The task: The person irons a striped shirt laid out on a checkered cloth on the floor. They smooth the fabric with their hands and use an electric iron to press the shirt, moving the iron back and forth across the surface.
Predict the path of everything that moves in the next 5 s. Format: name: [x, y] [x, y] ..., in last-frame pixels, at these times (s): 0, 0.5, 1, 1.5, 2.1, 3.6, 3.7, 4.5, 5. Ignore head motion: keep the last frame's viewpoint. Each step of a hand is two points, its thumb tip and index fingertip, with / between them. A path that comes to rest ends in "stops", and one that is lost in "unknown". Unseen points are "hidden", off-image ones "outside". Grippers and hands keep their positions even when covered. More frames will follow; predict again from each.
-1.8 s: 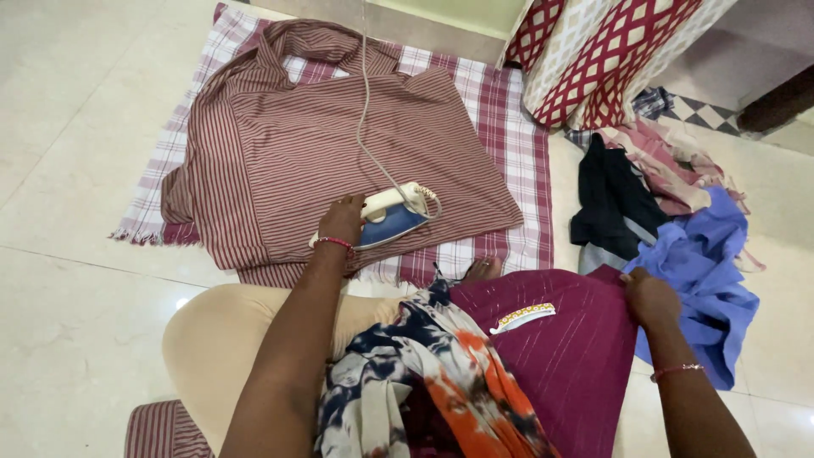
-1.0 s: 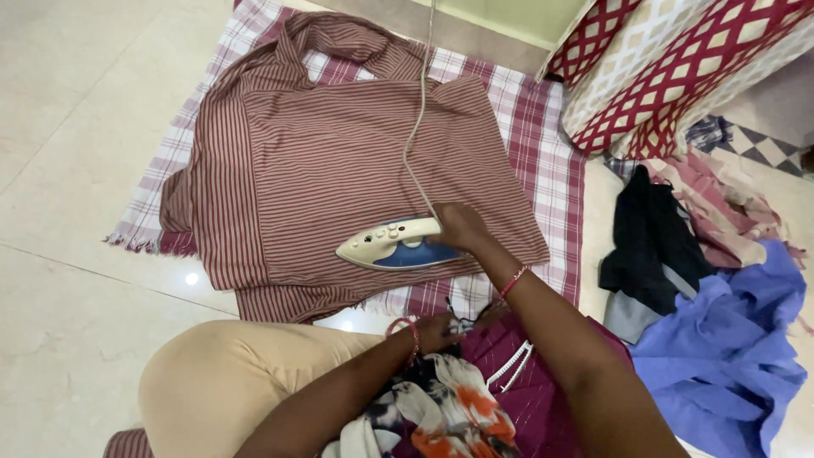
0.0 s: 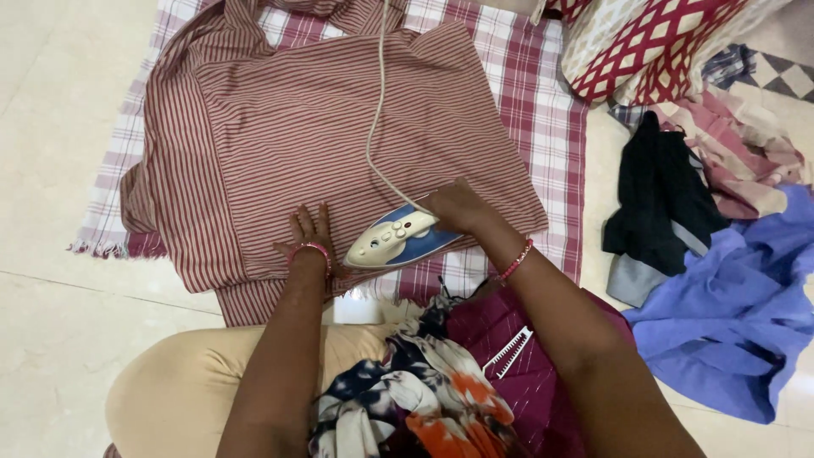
white and blue electric iron: [406, 238] [486, 212] [429, 226] [494, 199] [440, 210] [448, 183] [452, 189] [471, 178] [500, 174]
left hand: [350, 278]/[319, 203] [357, 281]/[321, 205] [357, 281]/[318, 206] [359, 281]/[320, 205] [359, 280]/[321, 203] [387, 243]/[364, 197] [388, 245]/[367, 199] [392, 248]/[370, 200] [394, 250]/[371, 200]
right hand: [432, 226]/[424, 221] [528, 200]/[509, 196] [462, 215]/[449, 203] [531, 192]/[515, 176] [469, 208]/[457, 187] [464, 188]/[478, 177] [463, 194]/[471, 186] [480, 176]/[492, 163] [510, 173]/[523, 168]

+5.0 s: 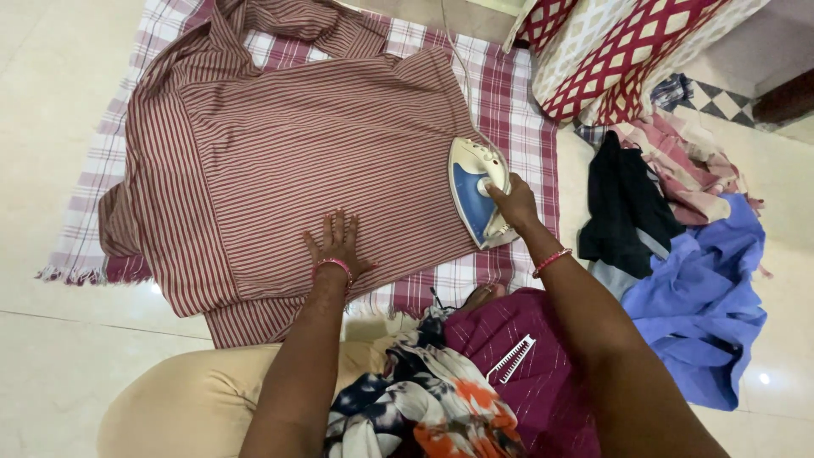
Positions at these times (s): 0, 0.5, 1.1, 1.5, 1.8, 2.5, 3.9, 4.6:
white and blue electric iron: [478, 188] [505, 202] [502, 170] [484, 151] [487, 144] [462, 114] [466, 134] [440, 205]
white toothed hair clip: [511, 359] [511, 359] [511, 359] [511, 359] [511, 359] [511, 359] hidden [341, 344]
left hand: [379, 265]/[354, 216] [384, 275]/[354, 215] [386, 275]/[360, 210] [395, 253]/[365, 204] [388, 231]/[360, 198] [388, 226]/[359, 198] [435, 289]/[429, 269] [361, 364]/[325, 354]
right hand: [488, 187]/[499, 182] [517, 203]/[529, 196] [515, 167]/[521, 159] [497, 148]/[505, 140] [495, 140]/[505, 135] [472, 107]/[480, 101] [477, 145]/[495, 122] [449, 204]/[460, 189]

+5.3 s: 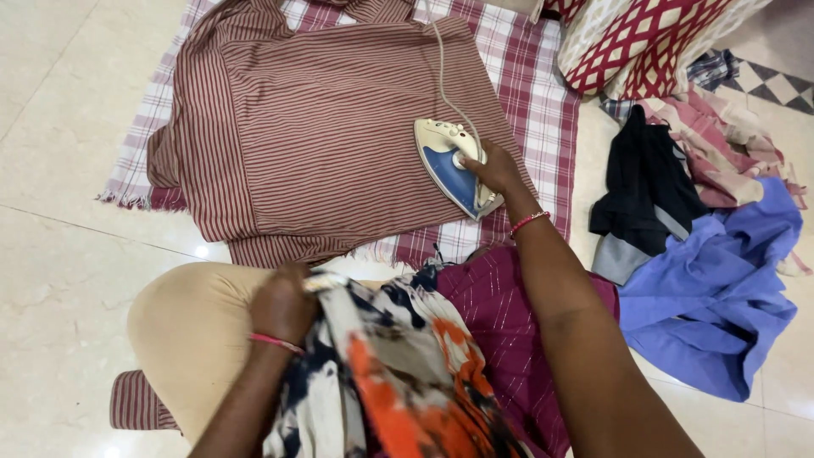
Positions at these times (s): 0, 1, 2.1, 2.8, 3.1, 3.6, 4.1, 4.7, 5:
white and blue electric iron: [452, 164] [450, 163] [383, 193] [319, 202] [300, 201] [303, 192] [317, 179] [356, 164] [371, 160]
white toothed hair clip: [327, 281] [411, 360] hidden hidden hidden hidden hidden hidden hidden
left hand: [308, 290]/[308, 279] [407, 371]/[388, 365] [197, 170]/[185, 185] [209, 214]/[196, 218] [205, 222]/[194, 223] [203, 219]/[184, 216] [202, 218]/[177, 212] [203, 213]/[168, 200] [206, 211]/[161, 191]
right hand: [461, 163]/[473, 148] [460, 165]/[468, 151] [413, 200]/[400, 175] [350, 205]/[334, 181] [325, 202]/[319, 181] [321, 193]/[322, 168] [335, 180]/[343, 156] [372, 167]/[380, 143] [386, 160]/[396, 139]

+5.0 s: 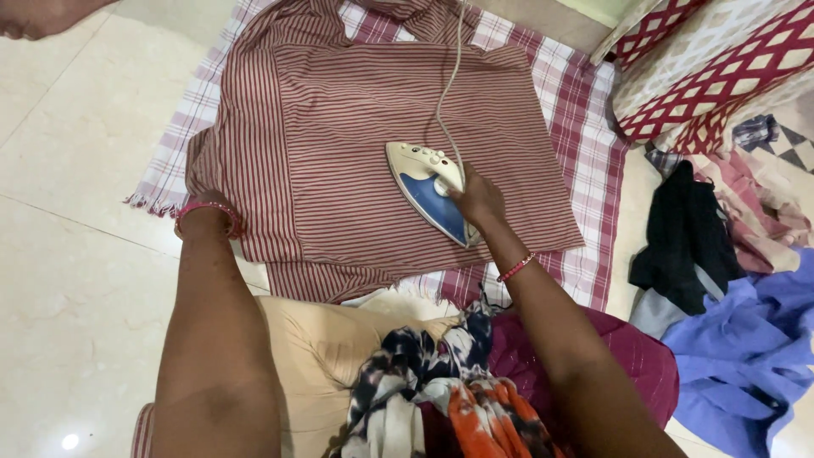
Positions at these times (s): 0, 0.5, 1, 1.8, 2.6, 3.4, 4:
white and blue electric iron: [431, 190] [450, 191] [473, 185] [512, 196] [547, 199] [583, 190] [574, 181]
left hand: [251, 223]/[205, 197] [386, 226]/[365, 157] [384, 257]/[385, 184] [385, 257]/[389, 184] [389, 256]/[394, 182] [420, 252]/[426, 191] [395, 232]/[371, 172]
right hand: [448, 192]/[459, 170] [468, 197]/[481, 177] [490, 189]/[507, 171] [530, 200]/[547, 182] [564, 201]/[582, 190] [599, 194]/[621, 179] [586, 192]/[607, 170]

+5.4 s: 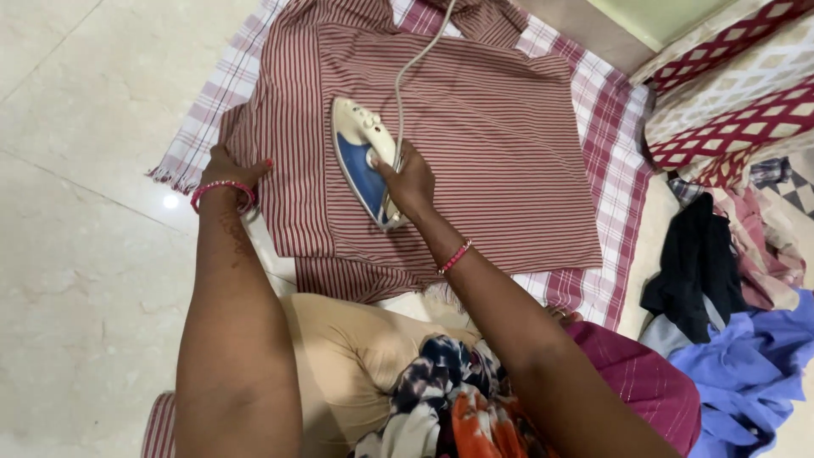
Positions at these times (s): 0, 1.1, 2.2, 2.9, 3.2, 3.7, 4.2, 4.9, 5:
white and blue electric iron: [366, 159] [360, 117] [398, 108] [446, 107] [462, 112] [467, 132] [400, 183] [403, 232] [409, 239]
left hand: [272, 166]/[216, 148] [231, 153]/[219, 157] [216, 165]/[216, 163] [219, 164]/[217, 163] [224, 166]/[217, 164] [227, 164]/[221, 162] [225, 156]/[208, 146] [292, 149]/[283, 136] [302, 150]/[293, 135]
right hand: [372, 160]/[388, 149] [369, 108]/[381, 77] [409, 100]/[423, 70] [457, 101]/[469, 77] [473, 106]/[488, 83] [479, 138]/[491, 119] [416, 190]/[420, 152] [430, 245]/[417, 210] [437, 252]/[423, 213]

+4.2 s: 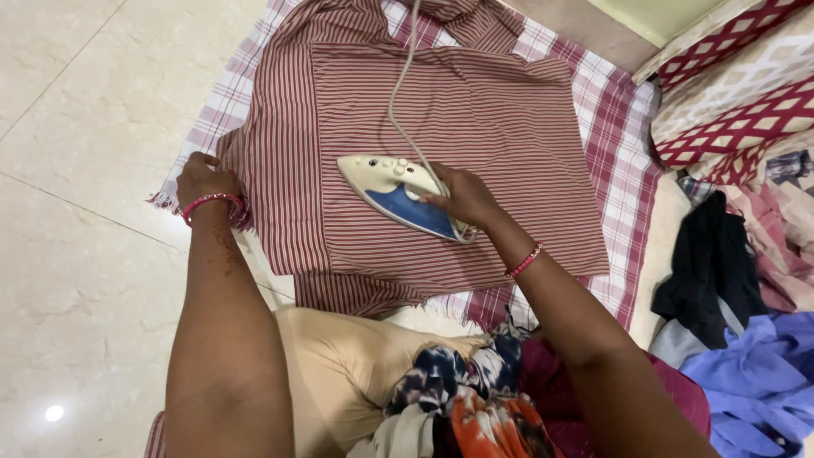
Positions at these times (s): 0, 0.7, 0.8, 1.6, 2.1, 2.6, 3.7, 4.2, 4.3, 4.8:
white and blue electric iron: [402, 196] [407, 246] [413, 252] [489, 244] [515, 227] [546, 214] [586, 217] [606, 229] [611, 230] [614, 220]
left hand: [229, 174]/[213, 165] [295, 165]/[286, 152] [304, 165]/[295, 151] [418, 262]/[419, 201] [442, 270]/[432, 203] [442, 272]/[438, 201] [446, 272]/[444, 202] [444, 272]/[444, 201] [445, 272]/[445, 201] [459, 236]/[446, 194]
right hand: [418, 203]/[422, 163] [434, 259]/[421, 222] [442, 265]/[427, 225] [506, 253]/[517, 215] [533, 234]/[552, 199] [560, 218]/[581, 188] [602, 221]/[627, 198] [622, 232]/[651, 215] [627, 234]/[656, 218] [623, 226]/[650, 204]

